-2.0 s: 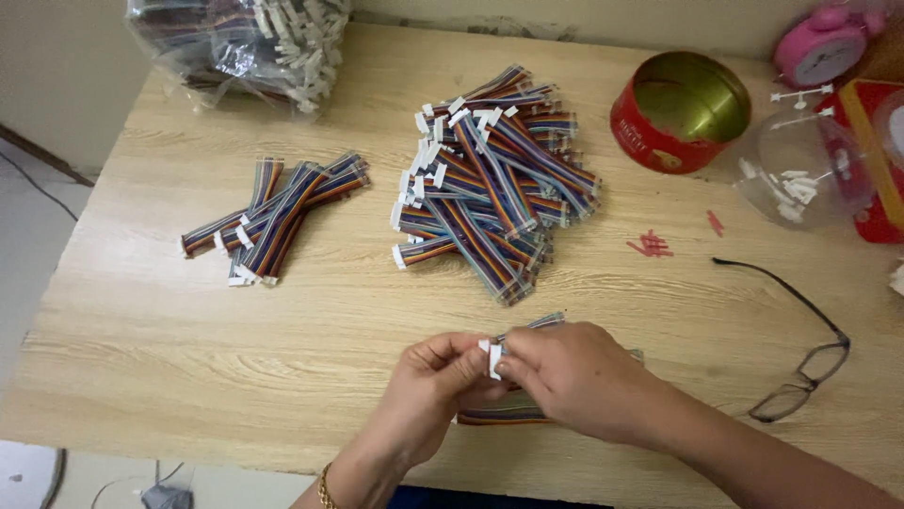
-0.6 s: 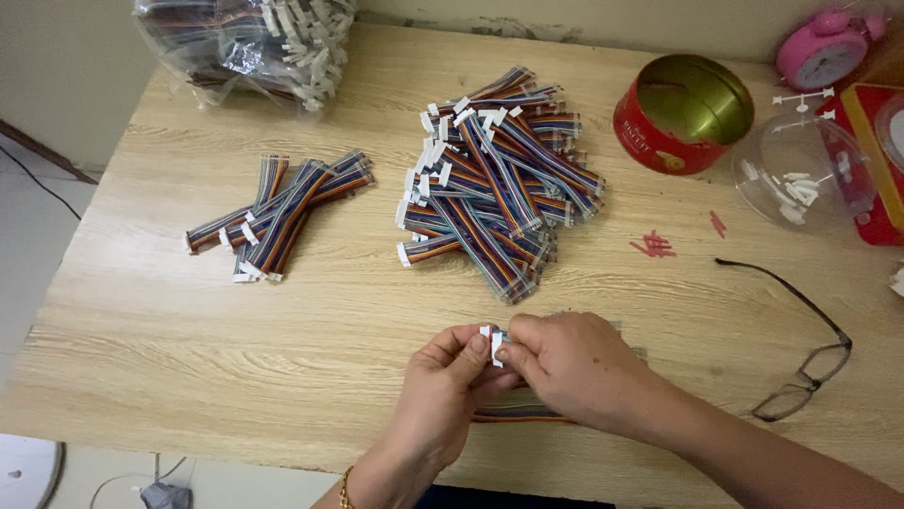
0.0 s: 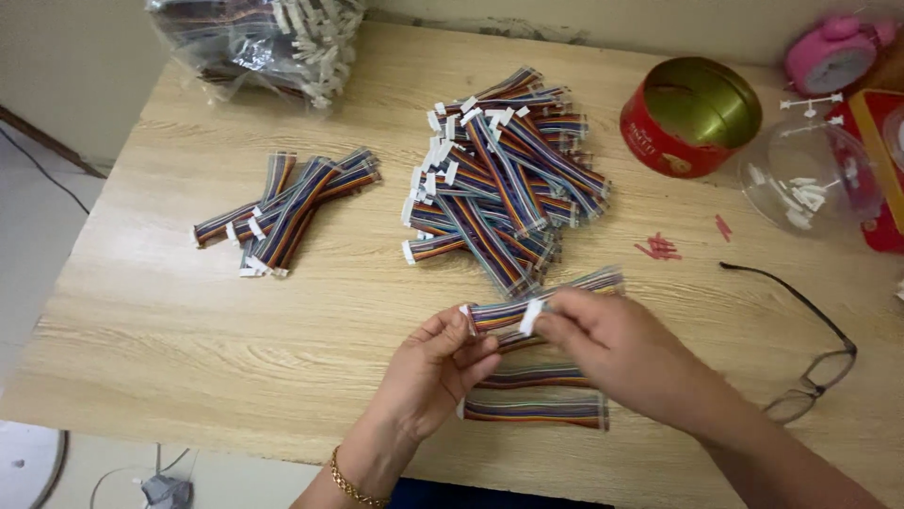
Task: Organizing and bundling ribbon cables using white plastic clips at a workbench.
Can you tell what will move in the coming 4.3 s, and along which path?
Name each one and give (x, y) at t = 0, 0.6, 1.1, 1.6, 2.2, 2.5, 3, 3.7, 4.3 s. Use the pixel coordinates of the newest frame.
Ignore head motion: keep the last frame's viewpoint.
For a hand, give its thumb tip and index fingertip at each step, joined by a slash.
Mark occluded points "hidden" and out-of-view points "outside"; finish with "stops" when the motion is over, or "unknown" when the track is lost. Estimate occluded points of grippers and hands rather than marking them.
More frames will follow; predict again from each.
rainbow ribbon cable: (600, 346) (569, 361) (559, 373) (578, 365) (571, 376) (575, 374) (564, 360) (540, 320) (540, 338)
rainbow ribbon cable: (544, 303) (573, 307) (576, 313) (548, 326) (549, 342) (554, 335) (483, 344) (519, 336) (519, 336)
left hand: (458, 315)/(470, 317) (451, 318)/(468, 312) (450, 321)/(469, 316) (474, 350)/(488, 346) (483, 364)/(495, 360) (485, 362)/(499, 358) (463, 358)/(455, 342) (486, 323)/(486, 314) (475, 321)/(469, 318)
right hand: (535, 328)/(543, 341) (526, 356)/(514, 358) (507, 369)/(504, 369) (506, 374)/(526, 368) (505, 382)/(529, 384) (510, 371)/(520, 371) (522, 352)/(526, 358) (531, 328)/(542, 328) (628, 257)/(630, 255)

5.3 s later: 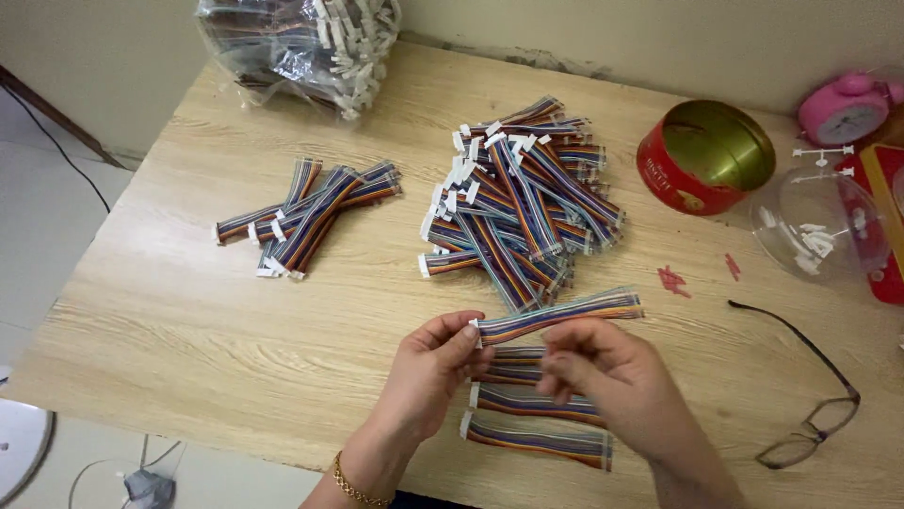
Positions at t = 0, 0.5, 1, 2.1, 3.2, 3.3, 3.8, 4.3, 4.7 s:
rainbow ribbon cable: (558, 317) (553, 323) (574, 337) (563, 363) (559, 366) (556, 365) stops
left hand: (470, 328)/(479, 320) (474, 334)/(484, 325) (479, 345)/(479, 320) (486, 353)/(491, 330) (492, 352)/(478, 319) (488, 352)/(477, 320) stops
right hand: (563, 356)/(551, 339) (512, 374)/(505, 344) (501, 369)/(509, 328) (500, 382)/(500, 343) (503, 375)/(497, 345) (503, 373)/(492, 341) (497, 368)/(485, 338) (493, 376)/(485, 340) (497, 376)/(488, 335)

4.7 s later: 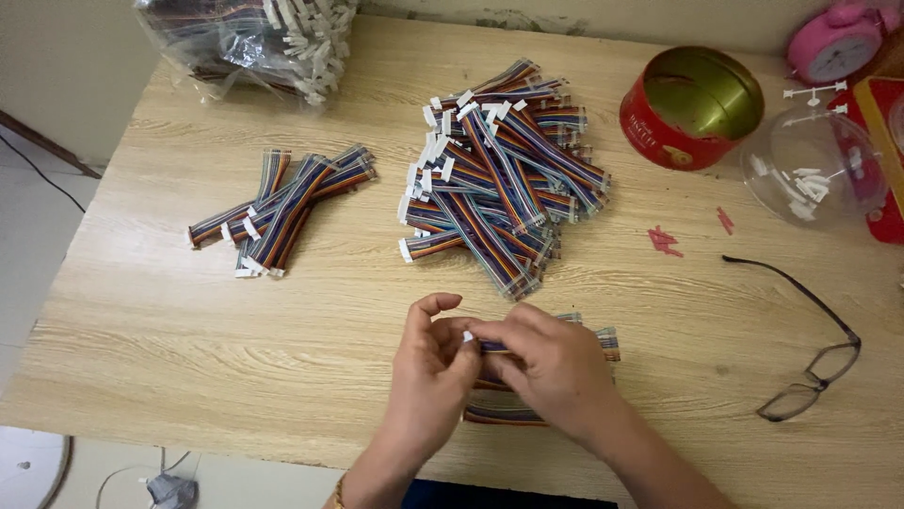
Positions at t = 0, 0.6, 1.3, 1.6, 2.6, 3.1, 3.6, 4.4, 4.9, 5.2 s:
rainbow ribbon cable: (544, 344) (540, 345) (519, 338) (515, 336) (484, 333) (524, 335) (516, 342) (523, 348) (526, 329) (521, 351)
rainbow ribbon cable: (501, 170) (501, 170) (501, 170) (503, 182) (544, 339) (579, 363) (574, 378) (578, 365) (577, 371) (622, 357)
small red plastic strip: hidden hidden hidden hidden hidden (474, 353) (472, 372) (469, 357) hidden hidden
left hand: (472, 344)/(459, 302) (474, 342)/(468, 310) (440, 342)/(443, 326) (435, 341)/(441, 325) (440, 333)/(442, 311) (469, 361)/(474, 341) (464, 375)/(475, 354) (458, 354)/(471, 344) (464, 351)/(476, 342) (460, 350)/(466, 333)
right hand: (486, 367)/(473, 326) (479, 364)/(478, 328) (511, 147)/(521, 134) (475, 162)/(505, 139) (499, 322)/(506, 337) (482, 361)/(505, 359) (482, 378)/(493, 374) (482, 366)/(506, 364) (483, 363)/(503, 361) (534, 337)/(547, 351)

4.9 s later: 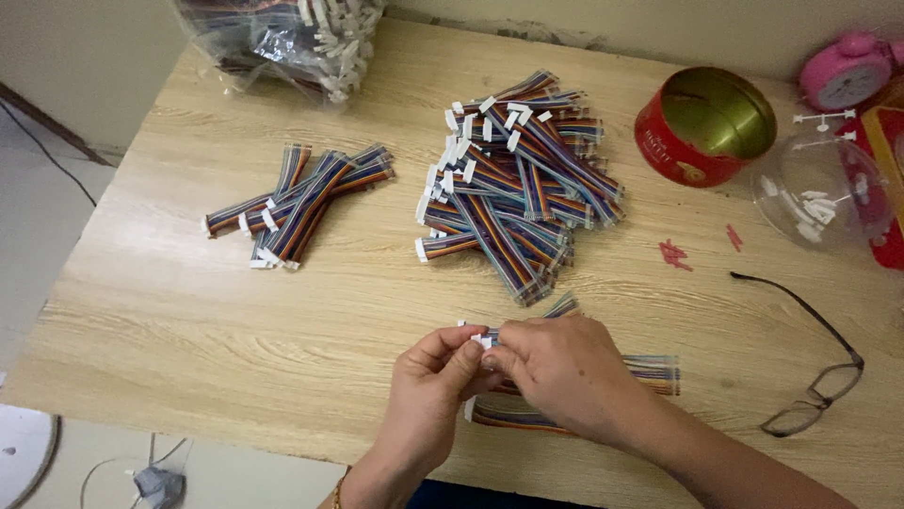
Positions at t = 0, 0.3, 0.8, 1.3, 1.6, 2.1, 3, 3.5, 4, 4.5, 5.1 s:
black-framed eyeglasses: (815, 389) (815, 389) (815, 389) (815, 389) (815, 389) (815, 389) (815, 389) (815, 389) (815, 389) (815, 389) (898, 398)
rainbow ribbon cable: (534, 325) (528, 347) (542, 353) (567, 370) (304, 170) hidden hidden hidden hidden hidden hidden
rainbow ribbon cable: (504, 344) (504, 344) (550, 318) (579, 356) (285, 153) hidden hidden hidden hidden hidden hidden
rainbow ribbon cable: (540, 381) (540, 381) (558, 384) (566, 388) (309, 176) hidden hidden hidden hidden hidden hidden
rainbow ribbon cable: (534, 418) (534, 418) (551, 419) (565, 408) (317, 183) hidden hidden hidden hidden hidden hidden
rainbow ribbon cable: (586, 365) (628, 353) (646, 348) (654, 348) (659, 325) (657, 335) (656, 332) (675, 335) (695, 247) (689, 245) (780, 284)
rainbow ribbon cable: hidden hidden hidden hidden hidden hidden hidden hidden (505, 144) (441, 223) (477, 313)
left hand: (473, 344)/(485, 336) (468, 344)/(474, 329) (519, 448)/(502, 312) (503, 387)/(522, 339) (270, 226)/(264, 186) (310, 202)/(253, 171) (447, 168)/(444, 152) (507, 141)/(504, 125) (501, 149)/(494, 127) (376, 259)/(375, 237) (423, 333)/(428, 315)
right hand: (493, 356)/(512, 355) (543, 332)/(554, 347) (606, 344)/(609, 353) (621, 348)/(624, 344) (635, 334)/(641, 327) (629, 337)/(634, 337) (622, 332)/(622, 324) (636, 331)/(641, 327) (669, 243)/(681, 250) (669, 243)/(682, 249) (760, 280)/(770, 281)

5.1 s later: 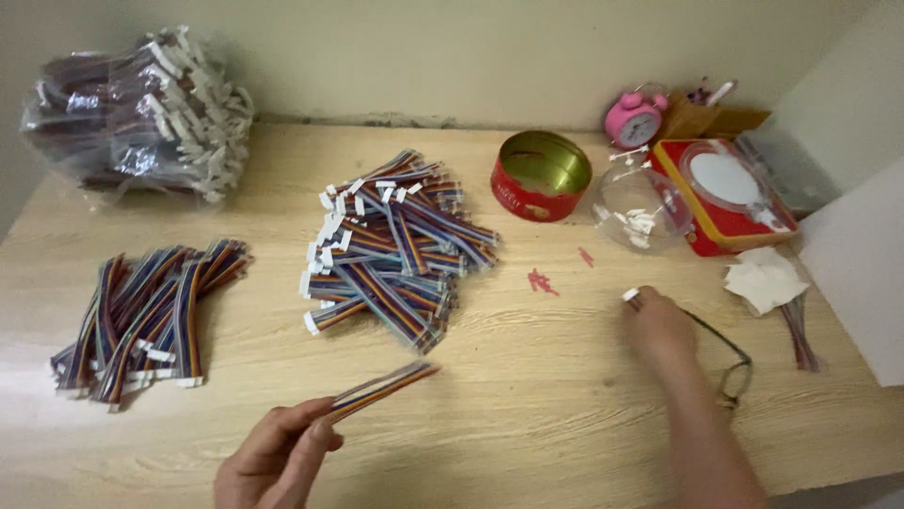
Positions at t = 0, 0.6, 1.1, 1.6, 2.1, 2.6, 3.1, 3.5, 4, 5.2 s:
black-framed eyeglasses: (732, 385) (732, 414) stops
rainbow ribbon cable: (640, 304) (564, 299) (524, 365) (466, 415) (446, 417) (444, 413) (467, 418) (462, 425) (452, 416) (468, 398)
rainbow ribbon cable: (376, 392) (414, 402) (437, 390) (459, 385) (455, 403) (457, 391) (470, 370) (455, 383) (460, 380) (464, 383)
left hand: (320, 427)/(324, 406) (357, 445)/(349, 410) (374, 410)/(378, 385) (377, 406)/(374, 378) (388, 408)/(379, 378) (383, 400)/(376, 377) (394, 400)/(389, 371) (385, 397)/(369, 365) (395, 400)/(374, 368) (389, 397)/(382, 374)
right hand: (624, 304)/(633, 303) (545, 299)/(559, 300) (486, 374)/(473, 358) (416, 435)/(387, 376) (401, 432)/(391, 383) (400, 422)/(391, 377) (424, 434)/(393, 381) (424, 432)/(388, 380) (413, 425)/(397, 377) (423, 412)/(427, 392)

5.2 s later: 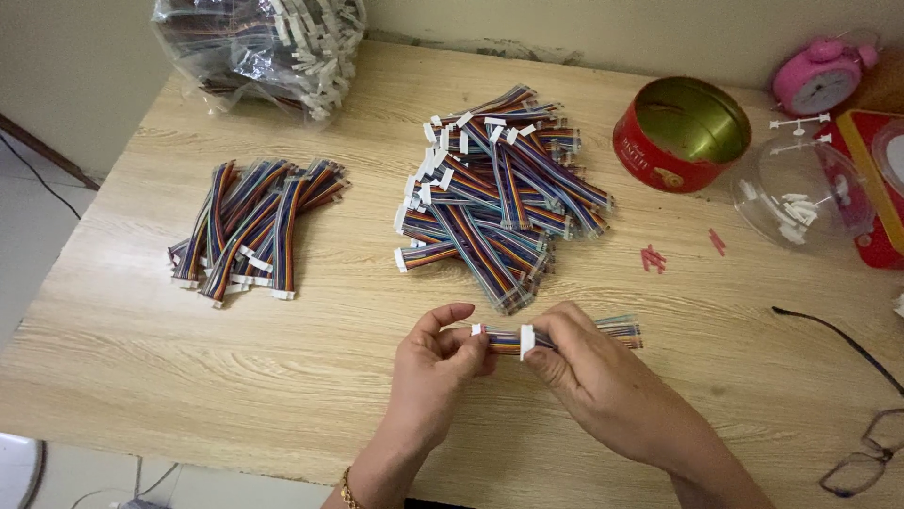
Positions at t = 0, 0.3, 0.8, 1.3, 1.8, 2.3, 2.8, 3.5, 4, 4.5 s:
rainbow ribbon cable: (572, 353) (607, 368) (611, 367) (605, 372) (599, 373) (595, 370) (592, 365) (594, 364) (588, 370) (598, 368)
rainbow ribbon cable: (558, 338) (557, 339) (551, 352) (549, 355) (546, 364) (548, 355) (543, 343) (539, 349) stops
left hand: (479, 335)/(473, 312) (491, 349)/(487, 322) (496, 368)/(504, 348) (500, 378)/(506, 362) (501, 379)/(508, 365) (491, 363)/(501, 349) (483, 351)/(494, 336) (476, 351)/(488, 338) (482, 359)/(492, 344) (480, 354)/(489, 338)
right hand: (524, 357)/(526, 338) (518, 356)/(536, 357) (516, 369)/(535, 369) (514, 379)/(525, 376) (512, 381)/(526, 378) (511, 368)/(527, 368) (510, 356)/(525, 359) (510, 356)/(528, 364) (503, 363)/(511, 366) (509, 361)/(519, 363)

